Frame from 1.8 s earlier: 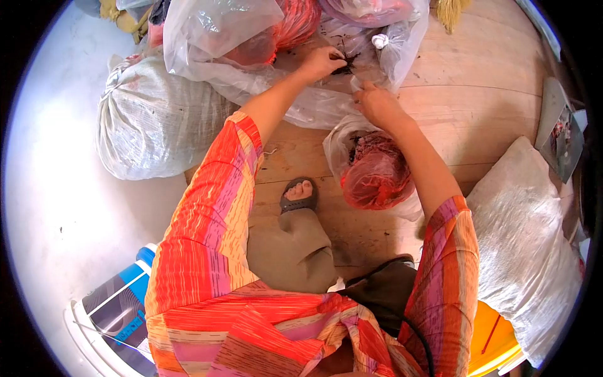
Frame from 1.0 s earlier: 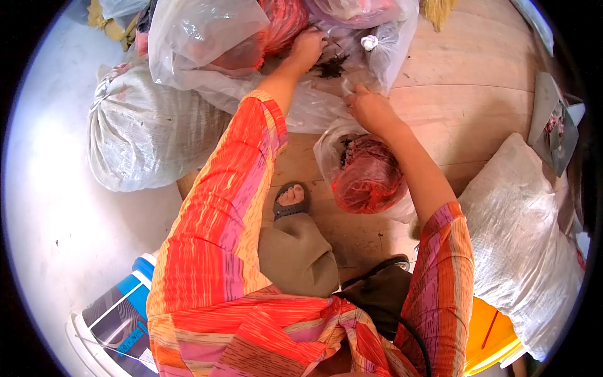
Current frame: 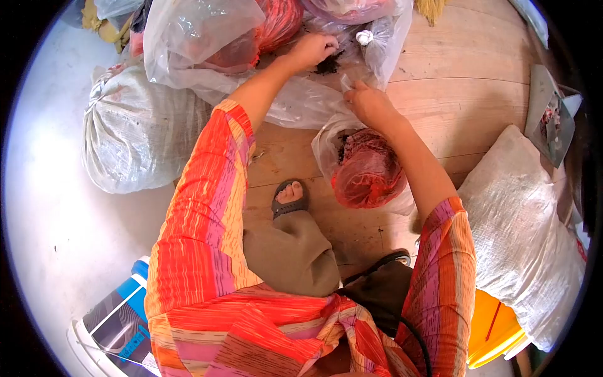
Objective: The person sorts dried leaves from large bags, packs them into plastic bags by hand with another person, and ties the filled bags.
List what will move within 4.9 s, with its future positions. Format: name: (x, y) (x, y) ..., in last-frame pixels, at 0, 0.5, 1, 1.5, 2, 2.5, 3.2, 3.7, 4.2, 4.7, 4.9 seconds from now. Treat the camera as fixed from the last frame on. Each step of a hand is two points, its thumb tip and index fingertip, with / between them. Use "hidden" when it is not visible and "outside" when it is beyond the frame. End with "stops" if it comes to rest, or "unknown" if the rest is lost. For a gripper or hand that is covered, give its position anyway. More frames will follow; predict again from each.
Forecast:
handful of dark dried leaves: (328, 64) (331, 64) (328, 65) (333, 63) (321, 54) (355, 59) (384, 57) (377, 61) (376, 64) (364, 68) (363, 65)
left hand: (334, 49)/(336, 46) (335, 62)/(341, 49) (331, 78)/(324, 50) (339, 70)/(338, 54) (327, 56)/(326, 52) (346, 64)/(353, 53) (324, 73)/(317, 66) (327, 67)/(327, 63) (339, 71)/(339, 64) (351, 56)/(355, 48) (351, 48)/(352, 42)
right hand: (352, 102)/(350, 99) (353, 106)/(353, 99) (350, 103)/(348, 99) (350, 106)/(349, 100) (336, 48)/(330, 51) (355, 41)/(339, 36) (389, 43)/(382, 40) (382, 46)/(372, 44) (378, 47)/(370, 45) (368, 50)/(356, 47) (370, 50)/(362, 48)

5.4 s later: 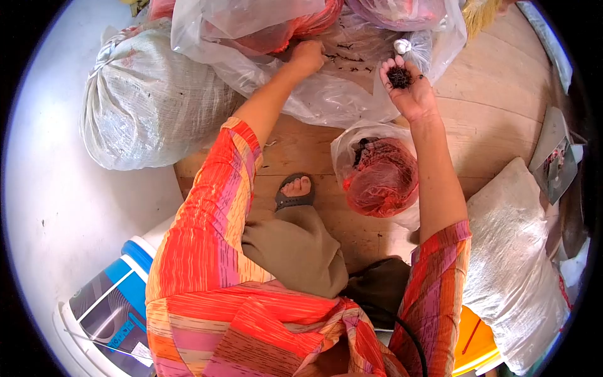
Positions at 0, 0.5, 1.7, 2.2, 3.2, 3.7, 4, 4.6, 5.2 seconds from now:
small translucent white plastic bag: (358, 146) (358, 146) (358, 146) (358, 146) (358, 146) (358, 146) (358, 146) (360, 147) (363, 162)
handful of dark dried leaves: (399, 77) (399, 79) (389, 77) (399, 77) (418, 79) (420, 100) (414, 109) (397, 125) (363, 151)
left hand: (326, 59)/(322, 53) (362, 62)/(348, 56) (387, 55)/(391, 51) (355, 54)/(350, 45) (357, 66)/(356, 61) (357, 68)/(358, 64) (426, 109)/(427, 110) (342, 152)/(330, 148) (332, 138)/(337, 138)
right hand: (407, 63)/(399, 61) (405, 63)/(397, 62) (400, 66)/(388, 59) (409, 65)/(398, 59) (427, 65)/(411, 55) (427, 84)/(411, 81) (423, 93)/(407, 88) (402, 107)/(387, 109) (365, 148)/(363, 142)

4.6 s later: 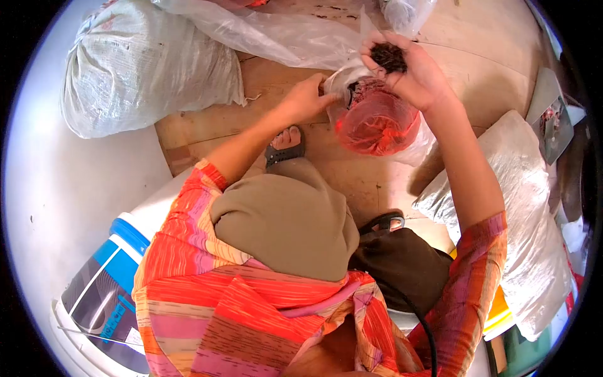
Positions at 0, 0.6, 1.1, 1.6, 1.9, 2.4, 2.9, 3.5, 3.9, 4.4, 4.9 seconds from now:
handful of dark dried leaves: (388, 57) (355, 92) stops
left hand: (331, 93)/(319, 91) (320, 63)/(326, 65) (311, 56)/(307, 41) (357, 21)/(357, 15) (345, 21)/(352, 18) (325, 6)/(326, 3) (325, 18)/(321, 14) (336, 9)/(335, 7) (361, 7)/(361, 4) (348, 98)/(350, 90) (346, 111)/(348, 99)
right hand: (391, 34)/(376, 37) (356, 83)/(353, 80) (373, 104)/(358, 97) (369, 115)/(359, 109) (384, 114)/(374, 107) (406, 124)/(397, 117) (408, 129)/(398, 120) (420, 131)/(410, 119) (417, 171)/(425, 133) (398, 149)/(387, 126) (420, 143)/(418, 137)

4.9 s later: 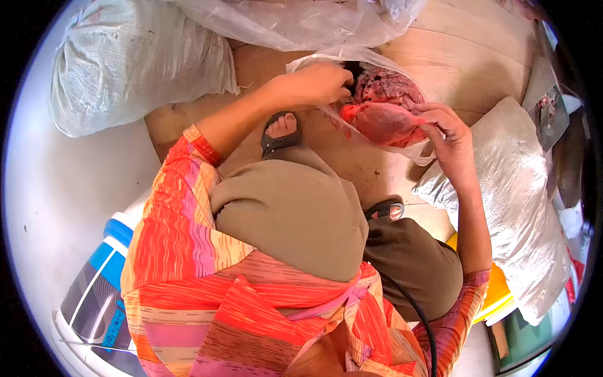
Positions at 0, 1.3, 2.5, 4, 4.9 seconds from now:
red plastic bag of dried leaves: (386, 110) (393, 112) (405, 100) (416, 123) (414, 108)
left hand: (345, 95)/(346, 83) outside outside outside (393, 111)/(390, 86)
right hand: (423, 126)/(421, 120) (425, 125)/(420, 117) (431, 112)/(429, 103) (434, 134)/(433, 127) (448, 96)/(442, 87)

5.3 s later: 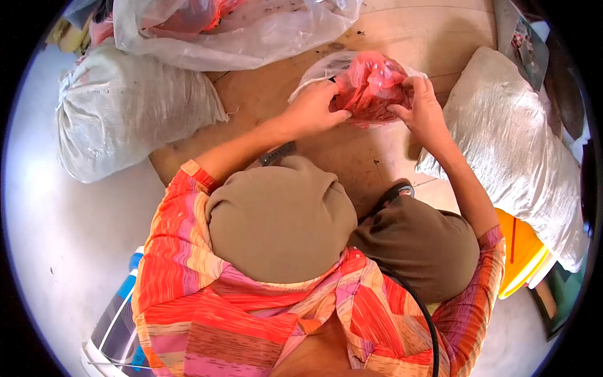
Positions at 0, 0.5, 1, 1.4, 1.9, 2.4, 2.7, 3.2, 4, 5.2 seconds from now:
red plastic bag of dried leaves: (371, 89) (367, 93) (364, 93) (372, 108) (374, 109) (376, 107) (378, 102) (379, 103) (385, 109) (409, 132)
small translucent white plastic bag: (330, 74) (319, 84) (321, 91) (345, 92) (362, 98) (390, 80) (390, 80) (390, 80) (401, 107) (406, 112)
left hand: (347, 116)/(341, 95) (330, 117)/(324, 98) (315, 80)/(303, 54) (342, 81)/(329, 60) (340, 82)/(338, 77) (353, 102)/(362, 81) (348, 103)/(355, 92) (364, 113)/(369, 94) (358, 109)/(365, 94) (380, 125)/(399, 132)
right hand: (395, 104)/(408, 84) (401, 111)/(404, 91) (413, 111)/(408, 100) (416, 111)/(412, 106) (405, 121)/(397, 117) (383, 103)/(387, 97) (397, 110)/(404, 95) (410, 137)/(412, 129) (435, 130)/(444, 119) (449, 140)/(447, 139)

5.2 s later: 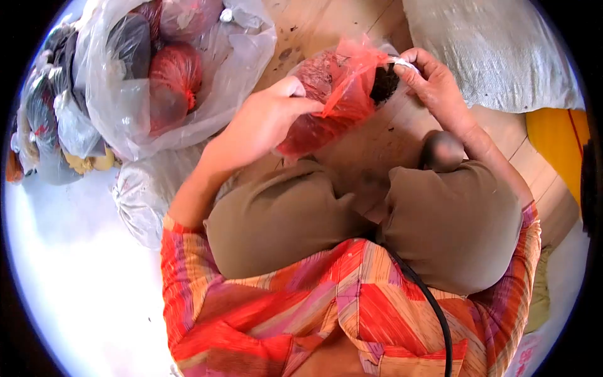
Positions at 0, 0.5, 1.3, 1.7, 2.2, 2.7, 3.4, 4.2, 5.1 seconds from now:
red plastic bag of dried leaves: (332, 96) (332, 104) (324, 105) (322, 106) (321, 108) (315, 122) (309, 111) (302, 109) (310, 105)
small translucent white plastic bag: (377, 66) (346, 69) (346, 69) (346, 69) (346, 69) (346, 69) (325, 80) (315, 73) (306, 76)
left hand: (295, 113)/(320, 105) (309, 130)/(326, 122) (302, 131)/(292, 111) (296, 121)/(295, 114) (299, 120)/(293, 104) (290, 142)/(287, 115) (269, 122)/(269, 113) (273, 111)/(271, 100) (304, 124)/(299, 102)
right hand: (397, 67)/(398, 67) (352, 120)/(326, 84) (349, 92)/(343, 88) (351, 96)/(336, 82) (355, 113)/(341, 106) (338, 119)/(330, 115) (339, 118)/(333, 115) (334, 117)/(325, 113) (326, 123)/(320, 115)

